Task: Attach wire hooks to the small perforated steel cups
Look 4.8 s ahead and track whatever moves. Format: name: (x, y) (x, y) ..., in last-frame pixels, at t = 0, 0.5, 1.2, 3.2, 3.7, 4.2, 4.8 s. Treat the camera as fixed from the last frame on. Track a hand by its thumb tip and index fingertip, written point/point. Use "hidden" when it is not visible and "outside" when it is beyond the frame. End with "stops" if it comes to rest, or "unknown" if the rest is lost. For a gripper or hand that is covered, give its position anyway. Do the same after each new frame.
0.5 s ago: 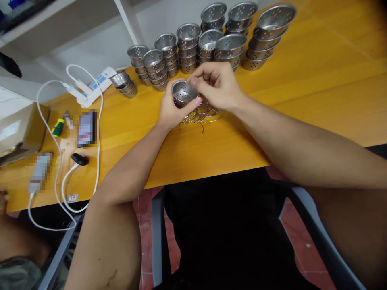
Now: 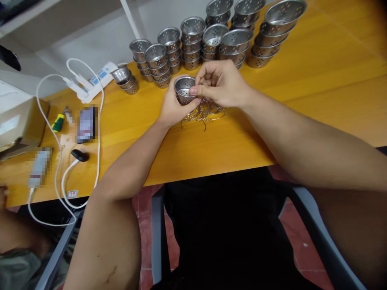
perforated steel cup: (186, 89) (186, 90) (183, 87) (312, 73) stops
perforated steel cup: (236, 41) (236, 41) (236, 41) (236, 41) (233, 46) (208, 46) (177, 79)
left hand: (199, 103)/(187, 78) (199, 101)/(187, 77) (195, 97)/(181, 71) (194, 96)/(186, 78) (195, 96)/(187, 79) (197, 96)/(181, 68) (190, 86)/(166, 59)
right hand: (190, 97)/(197, 90) (188, 95)/(193, 89) (190, 98)/(186, 94) unknown

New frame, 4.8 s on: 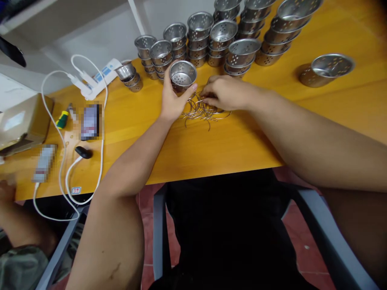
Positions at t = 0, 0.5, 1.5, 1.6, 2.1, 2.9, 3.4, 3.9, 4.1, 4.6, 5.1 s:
perforated steel cup: (183, 77) (183, 79) (186, 82) (186, 83) (194, 86) (194, 88) (192, 87) (192, 87) (193, 87) (190, 86) (192, 84)
curved wire hook: hidden (203, 95) (211, 80) (210, 77) (204, 77) (202, 82) (199, 90) (199, 92) (199, 92) (197, 87) (192, 87)
left hand: (195, 84)/(172, 55) (194, 90)/(177, 64) (199, 93)/(182, 69) (200, 93)/(183, 71) (206, 105)/(190, 69) (206, 99)/(196, 77) (203, 100)/(195, 76) (203, 100)/(194, 74) (204, 101)/(194, 74) (203, 97)/(190, 72) (203, 93)/(190, 64)
right hand: (200, 103)/(203, 102) (198, 97)/(200, 98) (201, 78)/(204, 75) (202, 73)/(206, 73) (195, 81)/(202, 81) (197, 79)/(200, 83) (199, 97)/(201, 92) (197, 100)/(200, 95) (199, 100)/(201, 95) (197, 91)/(200, 84) (194, 102)/(193, 94)

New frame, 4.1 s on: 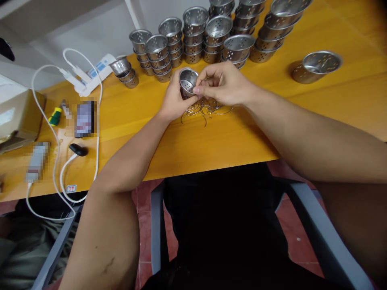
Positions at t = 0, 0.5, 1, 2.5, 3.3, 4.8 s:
perforated steel cup: (189, 83) (186, 81) (187, 80) hidden (340, 44) (340, 44)
perforated steel cup: (238, 48) (238, 48) (238, 48) (238, 48) (235, 48) (182, 75)
left hand: (199, 97)/(190, 70) (198, 93)/(185, 68) (199, 88)/(186, 60) (197, 92)/(191, 68) (198, 92)/(192, 70) (191, 86)/(172, 59)
right hand: (194, 95)/(197, 91) (192, 85)/(195, 80) (190, 97)/(188, 89) unknown

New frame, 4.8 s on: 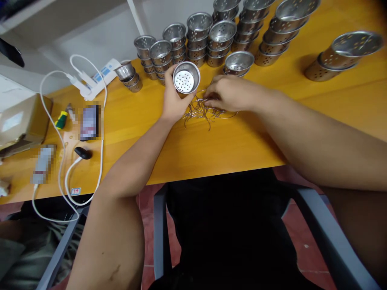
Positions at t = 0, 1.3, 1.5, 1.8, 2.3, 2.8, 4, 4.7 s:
perforated steel cup: (186, 79) (186, 79) (187, 82) (190, 82) (193, 87) (196, 88) (194, 88) (191, 86)
curved wire hook: hidden (212, 70) (210, 67) (206, 74) (208, 71) (206, 76) (198, 89) (200, 83)
left hand: (196, 90)/(177, 63) (197, 92)/(181, 60) (201, 95)/(183, 70) (201, 96)/(186, 66) (205, 101)/(190, 75) (208, 107)/(194, 75) (204, 102)/(196, 77) (202, 98)/(191, 74)
right hand: (204, 105)/(207, 101) (202, 75)/(211, 74) (203, 73)/(209, 73) (199, 82)/(206, 79) (202, 77)/(208, 75) (197, 80)/(205, 81) (194, 94)/(205, 90) (199, 85)/(205, 87)

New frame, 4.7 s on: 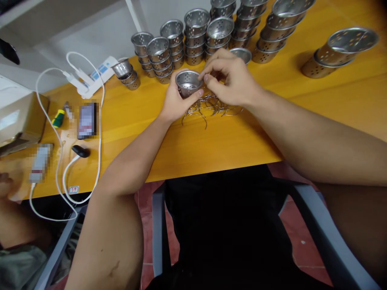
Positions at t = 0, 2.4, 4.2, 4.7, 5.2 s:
perforated steel cup: (189, 84) (365, 27) stops
perforated steel cup: (239, 56) (239, 56) (186, 79) stops
curved wire hook: hidden hidden hidden (206, 83) (207, 70)
left hand: (200, 95)/(188, 71) (200, 94)/(194, 73) (195, 92)/(180, 62) (197, 96)/(183, 68) (200, 96)/(183, 66)
right hand: (197, 82)/(202, 84) (247, 79)/(242, 62) unknown

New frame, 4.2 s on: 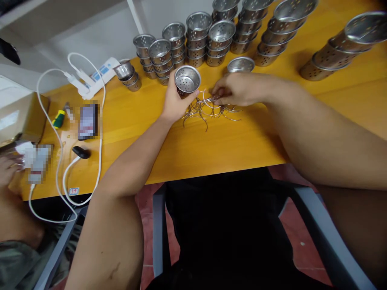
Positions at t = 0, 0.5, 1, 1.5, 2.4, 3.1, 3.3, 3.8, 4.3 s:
perforated steel cup: (187, 81) (189, 83) (187, 83) (195, 86) (192, 89) (196, 89) stops
curved wire hook: hidden (207, 85) (209, 72) (205, 76) (202, 86) (209, 86) (210, 87) (207, 90) (206, 91)
left hand: (196, 94)/(181, 65) (199, 98)/(184, 70) (201, 98)/(185, 69) (206, 102)/(195, 73) (202, 103)/(198, 80) (207, 103)/(200, 79) (209, 107)/(200, 78) (210, 106)/(199, 80) (210, 103)/(201, 83)

